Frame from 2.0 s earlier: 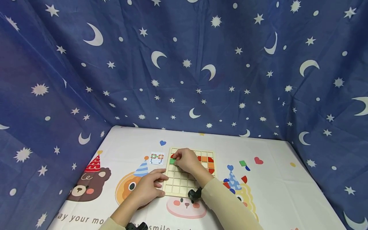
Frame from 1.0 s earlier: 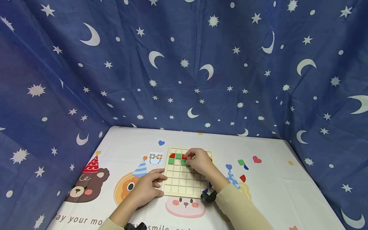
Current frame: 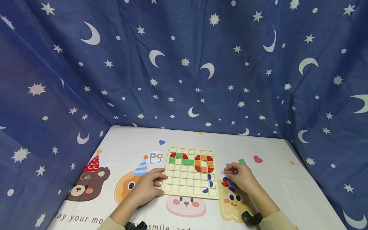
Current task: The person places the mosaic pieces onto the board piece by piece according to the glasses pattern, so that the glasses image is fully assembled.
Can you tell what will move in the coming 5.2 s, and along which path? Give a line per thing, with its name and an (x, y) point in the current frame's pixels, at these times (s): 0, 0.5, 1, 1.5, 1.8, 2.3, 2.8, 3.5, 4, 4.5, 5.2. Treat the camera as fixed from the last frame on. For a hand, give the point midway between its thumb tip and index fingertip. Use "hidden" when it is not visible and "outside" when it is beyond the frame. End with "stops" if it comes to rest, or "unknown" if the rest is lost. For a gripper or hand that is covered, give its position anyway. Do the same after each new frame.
red quarter-circle mosaic piece: (225, 184) (224, 184) (224, 184) (214, 177) (200, 173) (180, 168) (172, 166) stops
right hand: (224, 174) (223, 183) (224, 184) (213, 176) (200, 171) (180, 167) (173, 164) (172, 165) (172, 167) (174, 167) (194, 168)

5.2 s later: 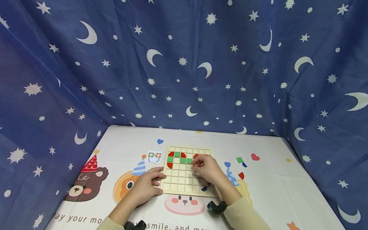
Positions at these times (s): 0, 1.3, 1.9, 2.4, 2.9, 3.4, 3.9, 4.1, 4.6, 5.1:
green square mosaic piece: (239, 160) (240, 161) (239, 160) (235, 161) (220, 161) (201, 162) (184, 163) (178, 165) (175, 165) (175, 165)
right hand: (192, 167) (238, 161) (239, 161) (234, 162) (219, 162) (201, 164) (182, 165) (177, 165) (173, 165) (174, 166)

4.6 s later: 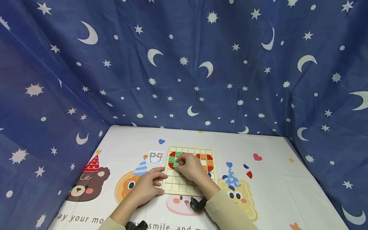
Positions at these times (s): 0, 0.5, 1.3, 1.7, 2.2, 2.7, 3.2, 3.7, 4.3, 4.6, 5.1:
red quarter-circle mosaic piece: (250, 174) (250, 174) (250, 174) (250, 174) (250, 174) (250, 174) (250, 174) (249, 174) (244, 175) (242, 175) (238, 176)
right hand: (175, 165) (175, 166) (178, 166) (183, 165) (203, 166) (229, 168) (249, 171) (248, 175) (243, 176) (242, 177) (238, 176)

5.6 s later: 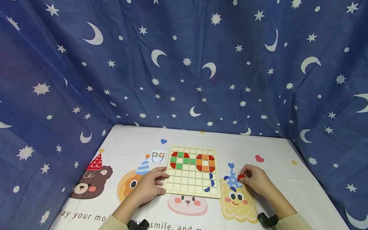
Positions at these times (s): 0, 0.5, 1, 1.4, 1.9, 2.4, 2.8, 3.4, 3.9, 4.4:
red quarter-circle mosaic piece: (241, 176) (230, 173) (211, 167) (193, 166) (186, 166) stops
right hand: (240, 178) (231, 173) (212, 165) (194, 164) (187, 165) (186, 167) (188, 166) (208, 168) (225, 176) (225, 179)

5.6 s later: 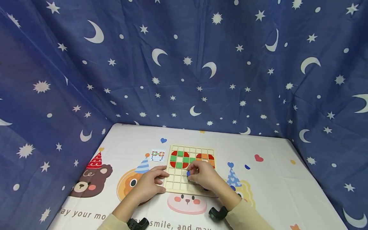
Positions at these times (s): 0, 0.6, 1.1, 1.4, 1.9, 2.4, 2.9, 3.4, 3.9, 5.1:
blue semicircle mosaic piece: (189, 173) (174, 170) stops
blue semicircle mosaic piece: (233, 188) (233, 188) (233, 188) (233, 188) (233, 188) (233, 188) (233, 188) (232, 188) (231, 186) (207, 179)
right hand: (188, 175) (173, 172) (172, 171) (172, 171) (173, 171) (181, 172) (206, 175) (230, 185) (231, 185) (206, 180)

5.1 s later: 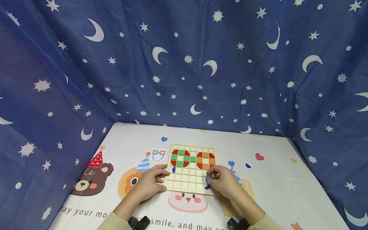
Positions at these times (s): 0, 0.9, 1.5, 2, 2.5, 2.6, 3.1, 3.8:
blue semicircle mosaic piece: (208, 178) (174, 177) stops
right hand: (207, 179) (173, 178) (172, 177) (171, 177) (172, 176) (172, 176) (178, 174) (204, 170)

